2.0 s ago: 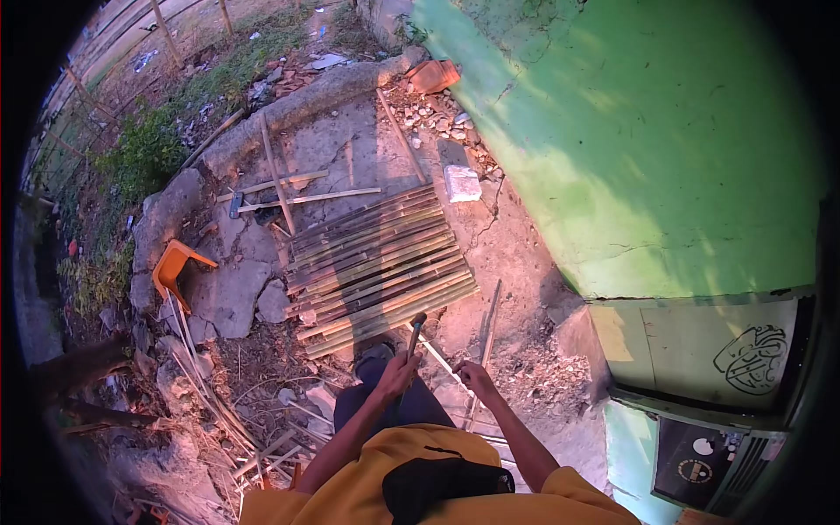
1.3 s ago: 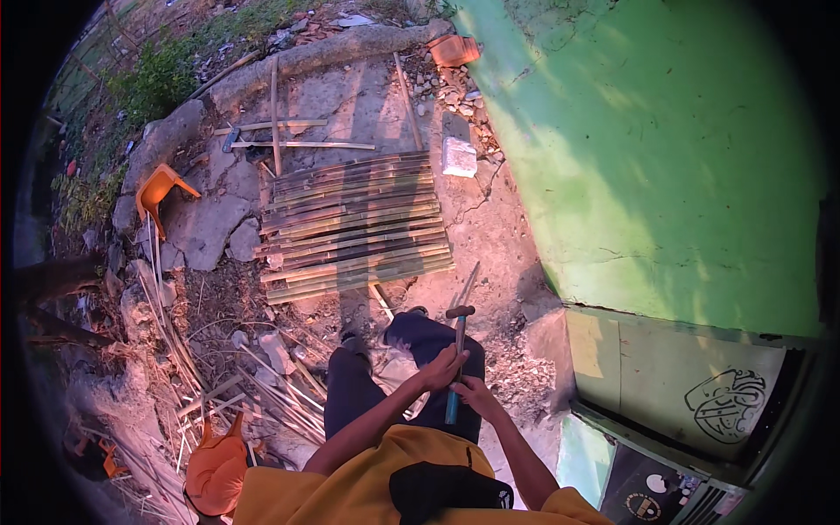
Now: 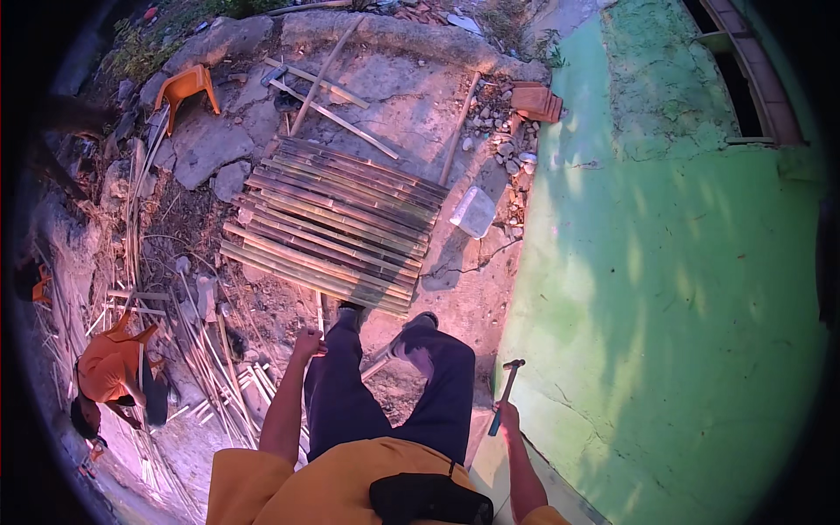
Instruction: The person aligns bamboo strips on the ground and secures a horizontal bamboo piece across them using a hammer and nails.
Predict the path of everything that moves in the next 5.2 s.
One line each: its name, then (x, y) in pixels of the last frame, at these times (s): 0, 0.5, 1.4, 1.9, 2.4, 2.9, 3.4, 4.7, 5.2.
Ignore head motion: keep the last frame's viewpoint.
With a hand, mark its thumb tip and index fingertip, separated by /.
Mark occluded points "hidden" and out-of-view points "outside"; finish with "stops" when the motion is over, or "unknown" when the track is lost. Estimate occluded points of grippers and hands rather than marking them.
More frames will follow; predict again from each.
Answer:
hammer with teal grip: (505, 394) (546, 313) (586, 287) (570, 288) (520, 227) (454, 181) (439, 182) stops
left hand: (321, 328)/(318, 329) (363, 304)/(359, 306) (422, 297)/(416, 298) (387, 294)/(382, 296) (370, 266)/(362, 267) (391, 204)/(390, 198) (394, 198)/(394, 188) stops
right hand: (499, 396)/(493, 401) (540, 323)/(541, 331) (582, 297)/(584, 304) (564, 298)/(567, 305) (519, 239)/(524, 243) (451, 190)/(455, 195) (436, 192)/(441, 195) (405, 199)/(409, 203) (403, 202)/(405, 206)

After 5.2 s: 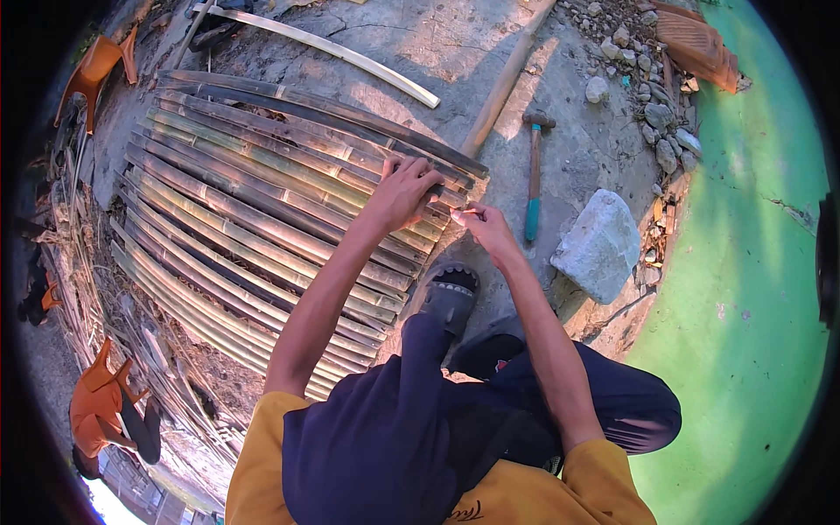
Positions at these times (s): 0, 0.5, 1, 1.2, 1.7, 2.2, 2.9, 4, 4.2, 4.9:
left hand: (428, 195)/(439, 178) (426, 199)/(435, 188) (431, 199)/(437, 186) (431, 193)/(432, 184) (434, 186)/(433, 177) (443, 180)/(439, 173) (445, 180)/(443, 178) (456, 182)/(445, 176) stops
right hand: (453, 210)/(458, 217) (461, 205)/(468, 205) (475, 174)/(477, 182) (474, 179)/(475, 187) (465, 187)/(474, 188) (454, 179)/(465, 178) (454, 181)/(465, 184) (462, 179)/(468, 182) stops

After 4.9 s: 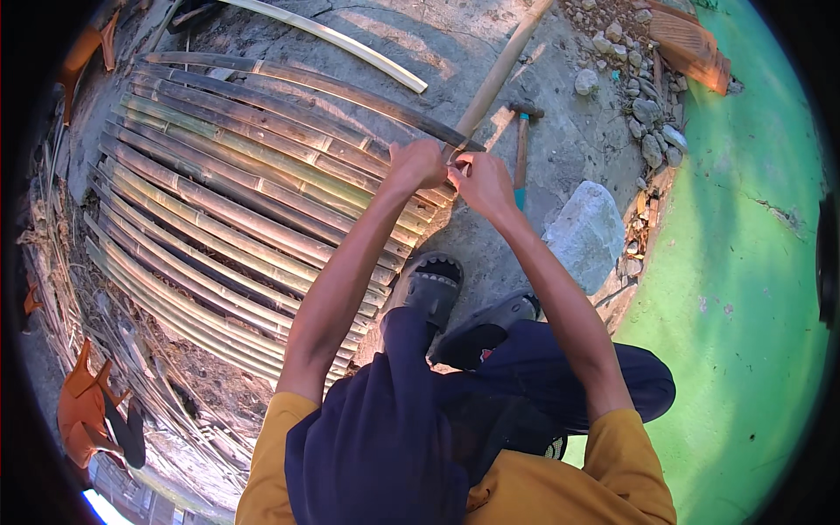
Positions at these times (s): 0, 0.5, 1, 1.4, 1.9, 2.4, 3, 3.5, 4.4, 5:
brown bamboo strip with dark end: (319, 81) (319, 81) (319, 81) (319, 81) (319, 81) (319, 81) (319, 81) (319, 81) (306, 81) (297, 99)
grey-brown bamboo strip: (301, 113) (305, 111) (303, 111) (302, 109) (292, 107) (288, 99) (290, 107) stops
small metal nail: hidden hidden hidden hidden hidden hidden (421, 174) (526, 151) (491, 161) (492, 163)
left hand: (446, 168)/(434, 160) (440, 166)/(435, 157) (443, 170)/(436, 156) (438, 169)/(436, 151) (450, 171)/(443, 162) (452, 169)/(447, 159) (409, 174)/(412, 171) (392, 382)/(393, 383) (432, 126)/(435, 108) (436, 159)/(436, 148)
right hand: (450, 168)/(455, 166) (441, 170)/(446, 158) (468, 167)/(468, 164) (451, 169)/(442, 164) (459, 172)/(461, 171) (497, 162)/(494, 175) (426, 167)/(427, 173) (523, 155)/(522, 152) (484, 154)/(480, 149) (482, 159)/(482, 153)

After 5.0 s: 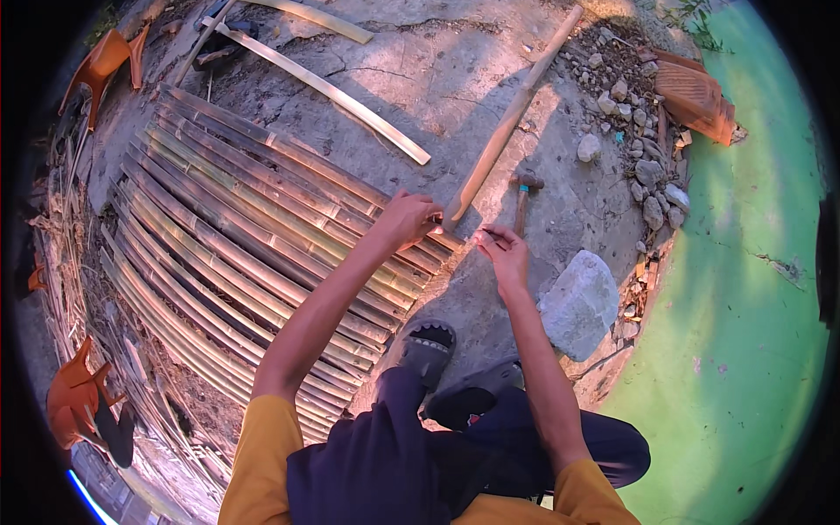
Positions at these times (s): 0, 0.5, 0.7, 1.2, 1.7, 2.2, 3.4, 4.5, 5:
small metal nail: (491, 234) (497, 231) (496, 235) (459, 265) (455, 270) (454, 267) (454, 266) (436, 285) (442, 282)
left hand: (437, 228)/(438, 218) (426, 246)/(433, 231) (424, 257)/(427, 242) (421, 260)/(420, 242) (418, 256)/(422, 242) (416, 258)/(423, 244) (422, 259)/(425, 243) (416, 255)/(421, 248) (406, 289)/(423, 244)
right hand: (480, 230)/(482, 224) (490, 229)/(494, 223) (492, 232)/(495, 226) (454, 263)/(455, 255) (445, 267)/(445, 262) (443, 264)/(444, 261) (443, 265)/(445, 265) (424, 276)/(424, 278) (433, 279)/(437, 276)

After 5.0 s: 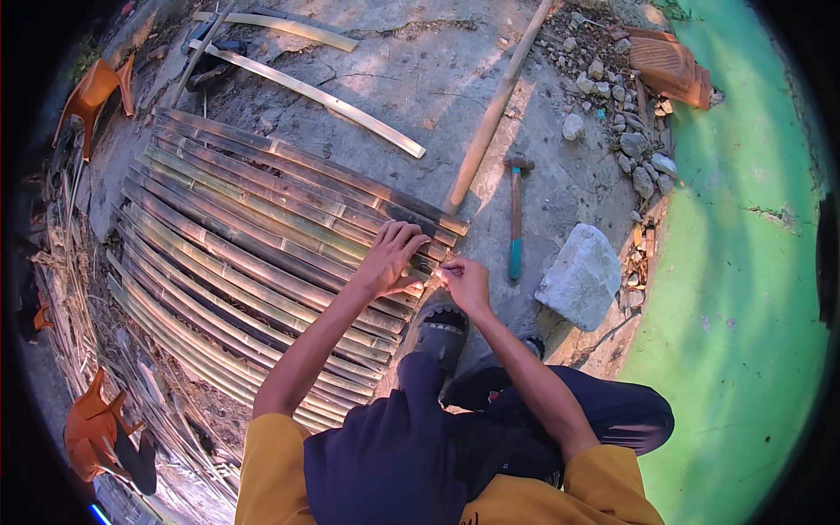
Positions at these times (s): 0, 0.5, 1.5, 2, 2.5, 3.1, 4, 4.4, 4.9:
hammer with teal grip: (516, 217) (516, 217) (471, 282) (461, 289) (451, 294) (467, 292) (516, 249) stops
small metal nail: (449, 269) (485, 266) hidden hidden hidden hidden (483, 269) (480, 268) (451, 244)
left hand: (416, 279)/(427, 233) (418, 276)/(430, 233) (419, 282)/(421, 232) (417, 279)/(418, 229) (415, 281)/(416, 230) (417, 278)/(416, 226) (417, 279)/(429, 233) (429, 264)/(428, 234) (425, 253)/(428, 234)
right hand: (440, 267)/(444, 264) (477, 265)/(483, 261) (478, 295)/(477, 295) (463, 301)/(465, 306) (455, 310)/(459, 313) (464, 303)/(470, 306) (478, 266)/(485, 263) (474, 266)/(479, 263) (448, 243)/(450, 238)

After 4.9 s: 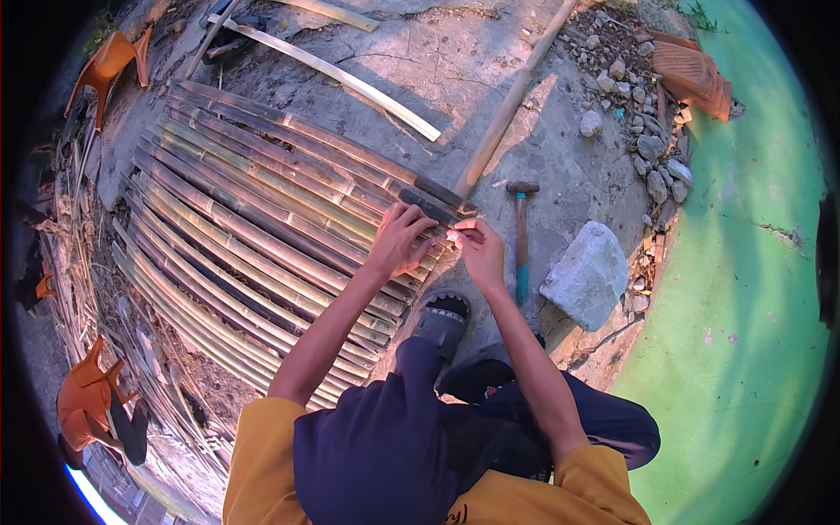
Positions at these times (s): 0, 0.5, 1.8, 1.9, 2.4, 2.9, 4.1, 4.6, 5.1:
hammer with teal grip: (522, 241) (522, 241) (522, 241) (522, 241) (527, 235) (473, 274) (466, 277) (506, 240) (516, 242)
small metal nail: (457, 230) (447, 235) (443, 239) (440, 239) (447, 237) (441, 237) (443, 240) hidden hidden
left hand: (430, 237)/(435, 218) (421, 224)/(428, 211) (436, 237)/(439, 228) (436, 237)/(437, 230) (438, 236)/(439, 231) (435, 236)/(435, 230) (438, 238)/(438, 232) (440, 255)/(433, 216) (440, 269)/(425, 209)
right hand: (454, 229)/(456, 224) (447, 233)/(450, 231) (442, 240)/(445, 233) (441, 243)/(447, 231) (518, 220)/(532, 211) (471, 274)/(474, 263) (463, 277)/(467, 270) (500, 239)/(502, 238) (505, 240)/(504, 236)

